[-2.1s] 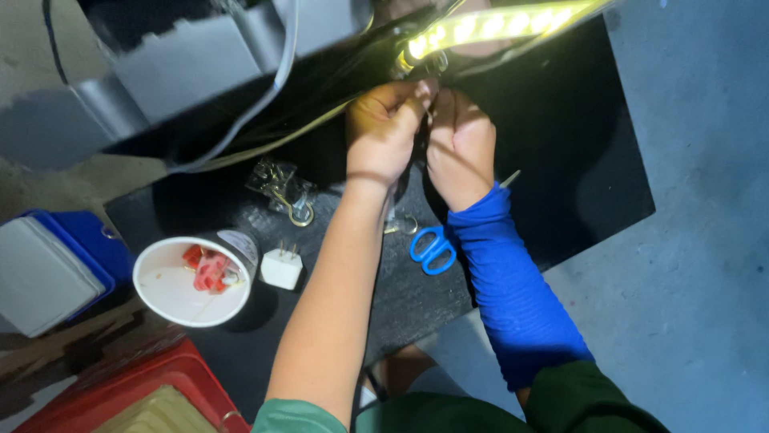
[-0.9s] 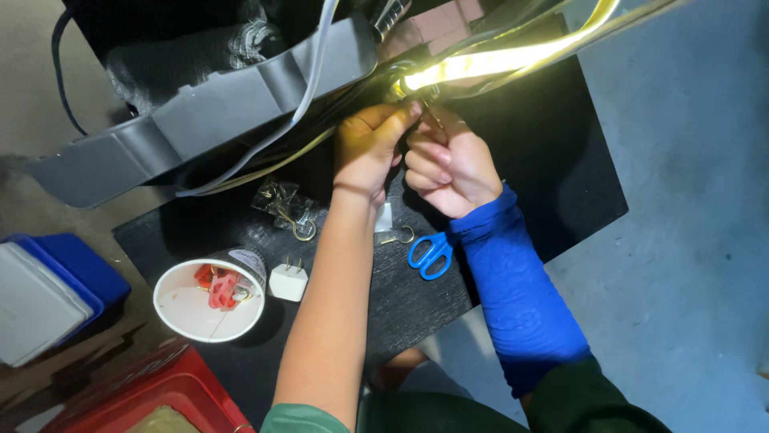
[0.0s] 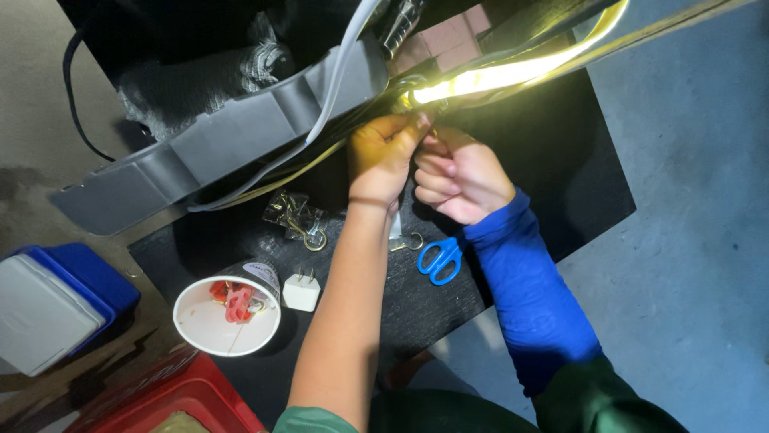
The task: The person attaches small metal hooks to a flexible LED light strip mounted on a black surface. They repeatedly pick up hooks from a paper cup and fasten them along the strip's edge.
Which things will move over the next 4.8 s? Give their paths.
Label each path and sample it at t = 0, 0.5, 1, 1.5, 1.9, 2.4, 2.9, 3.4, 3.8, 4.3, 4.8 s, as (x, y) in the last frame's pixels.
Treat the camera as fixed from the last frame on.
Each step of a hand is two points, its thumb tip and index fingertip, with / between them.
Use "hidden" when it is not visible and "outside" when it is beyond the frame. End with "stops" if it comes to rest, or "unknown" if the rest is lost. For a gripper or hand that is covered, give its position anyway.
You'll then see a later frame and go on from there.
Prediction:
right hand: (438, 123)/(442, 152) (436, 144)/(438, 143) (444, 127)/(447, 149) (444, 126)/(435, 145) (433, 144)/(446, 140) (428, 134)/(424, 134) (439, 118)/(437, 148) (448, 137)/(450, 142) (431, 141)/(433, 142) (439, 150)/(465, 140) (436, 152)/(447, 148)

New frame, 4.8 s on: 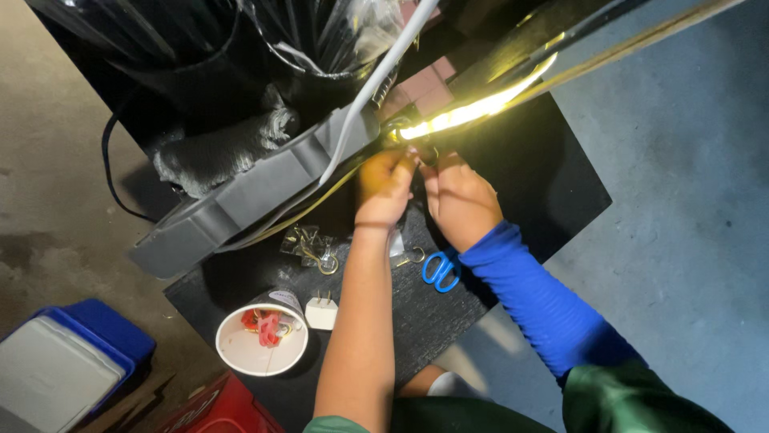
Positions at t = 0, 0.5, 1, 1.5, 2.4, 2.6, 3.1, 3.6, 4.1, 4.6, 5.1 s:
right hand: (426, 173)/(435, 168) (422, 167)/(417, 159) (426, 166)/(419, 165) (425, 148)/(422, 176) (420, 148)/(410, 162) (429, 143)/(423, 157) (420, 168)/(423, 159) (423, 142)/(426, 166) (422, 151)/(423, 165) (421, 164)/(419, 189) (428, 156)/(421, 183)

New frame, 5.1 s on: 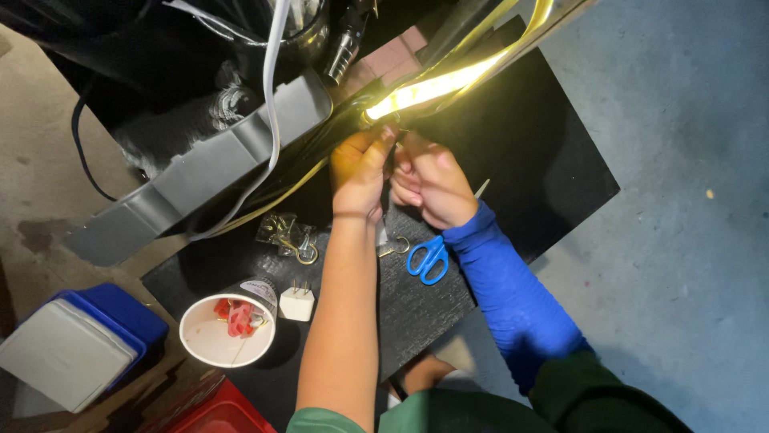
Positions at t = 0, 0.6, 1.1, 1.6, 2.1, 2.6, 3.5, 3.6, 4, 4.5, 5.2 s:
left hand: (390, 131)/(398, 137) (391, 130)/(399, 133) (395, 132)/(402, 135) (397, 123)/(406, 127) (399, 119)/(409, 119) (404, 124)/(415, 131) (403, 129)/(413, 135) (393, 130)/(395, 135) (369, 133)/(371, 145) (365, 140)/(370, 152) (385, 134)/(386, 144)
right hand: (411, 139)/(404, 168) (425, 132)/(409, 152) (410, 136)/(414, 146) (418, 127)/(409, 133) (413, 141)/(414, 139) (414, 137)/(405, 155) (412, 119)/(397, 133) (404, 127)/(398, 138) (408, 130)/(405, 138) (414, 114)/(420, 134) (420, 112)/(411, 139)

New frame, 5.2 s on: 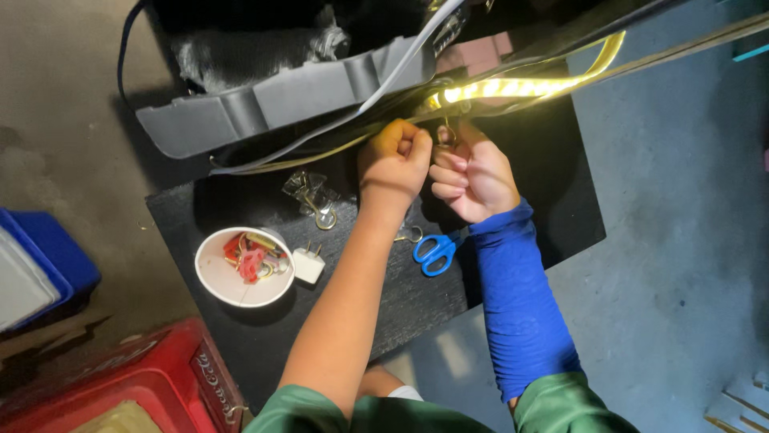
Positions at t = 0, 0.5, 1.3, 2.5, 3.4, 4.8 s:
brass screw hook: (448, 135) (426, 180) (433, 180) stops
brass screw hook: (410, 236) (410, 236) (407, 240) (348, 229) hidden hidden
white paper cup: (245, 266) (245, 266) (245, 266) (245, 266) (266, 267) (268, 262)
left hand: (426, 131)/(422, 141) (423, 124)/(421, 135) (400, 259)/(393, 246) (276, 286)/(175, 250) (269, 276)/(248, 224) (268, 279)/(263, 216)
right hand: (464, 120)/(450, 142) (434, 182)/(435, 184) (414, 244)/(424, 232) (363, 250)/(361, 246) (261, 273)/(261, 249) (281, 270)/(274, 248)

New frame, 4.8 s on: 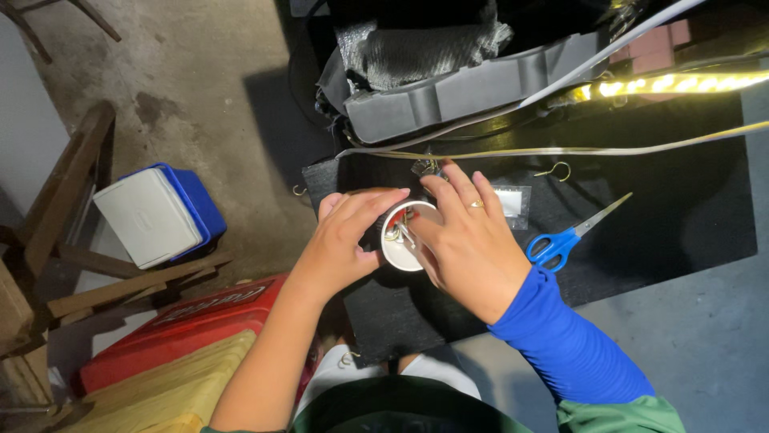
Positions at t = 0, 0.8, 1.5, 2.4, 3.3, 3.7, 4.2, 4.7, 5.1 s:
white paper cup: (406, 236) (414, 235) (403, 228) (420, 237) (392, 227) stops
small metal hook: hidden hidden hidden hidden (490, 225) (542, 252) hidden hidden hidden
long beige electrical cord: (565, 152) (565, 152) (565, 152) (565, 152) (565, 152) (565, 152) (596, 153) (549, 132) (548, 116)
left hand: (398, 250)/(404, 195) (393, 253)/(417, 196) (392, 253)/(409, 191) (402, 255)/(422, 200) (412, 274)/(364, 233) (525, 263)/(527, 246) (594, 161)/(590, 161) (538, 142)/(535, 134) (540, 127)/(532, 115)
right hand: (415, 244)/(412, 224) (414, 240)/(416, 226) (410, 232)/(413, 221) (418, 244)/(421, 227) (487, 236)/(499, 219) (537, 264)/(579, 232) (598, 179)/(604, 175) (604, 136)/(609, 140) (586, 129)/(588, 126)

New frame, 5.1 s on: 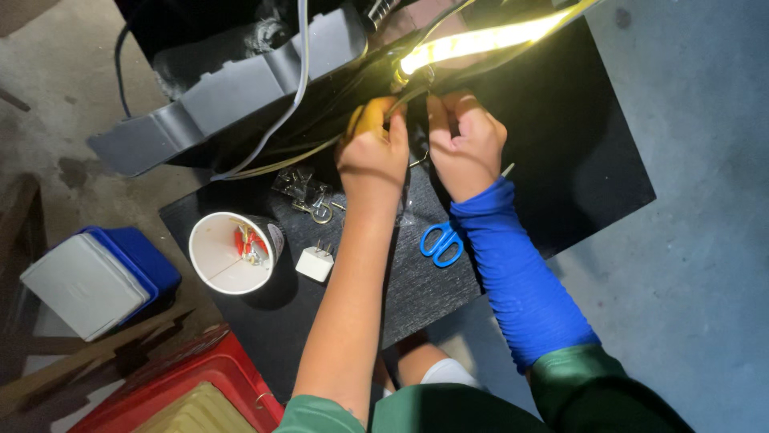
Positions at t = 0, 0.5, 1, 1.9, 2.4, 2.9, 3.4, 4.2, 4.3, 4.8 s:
small metal hook: hidden hidden (424, 102) (435, 105) (442, 106) (446, 116) hidden hidden hidden hidden
left hand: (400, 112)/(389, 102) (402, 115)/(391, 105) (402, 115)/(391, 107) (424, 103)/(428, 104) (425, 114)/(424, 116) (390, 104)/(413, 120) (423, 101)/(426, 102) stops
right hand: (433, 105)/(435, 102) (429, 97)/(427, 109) (444, 91)/(421, 115) (435, 107)/(437, 106) (454, 118)/(459, 115) (455, 125)/(458, 128) (441, 99)/(440, 103) (429, 104)/(425, 109) (430, 100)/(423, 107) (435, 109)/(439, 109)

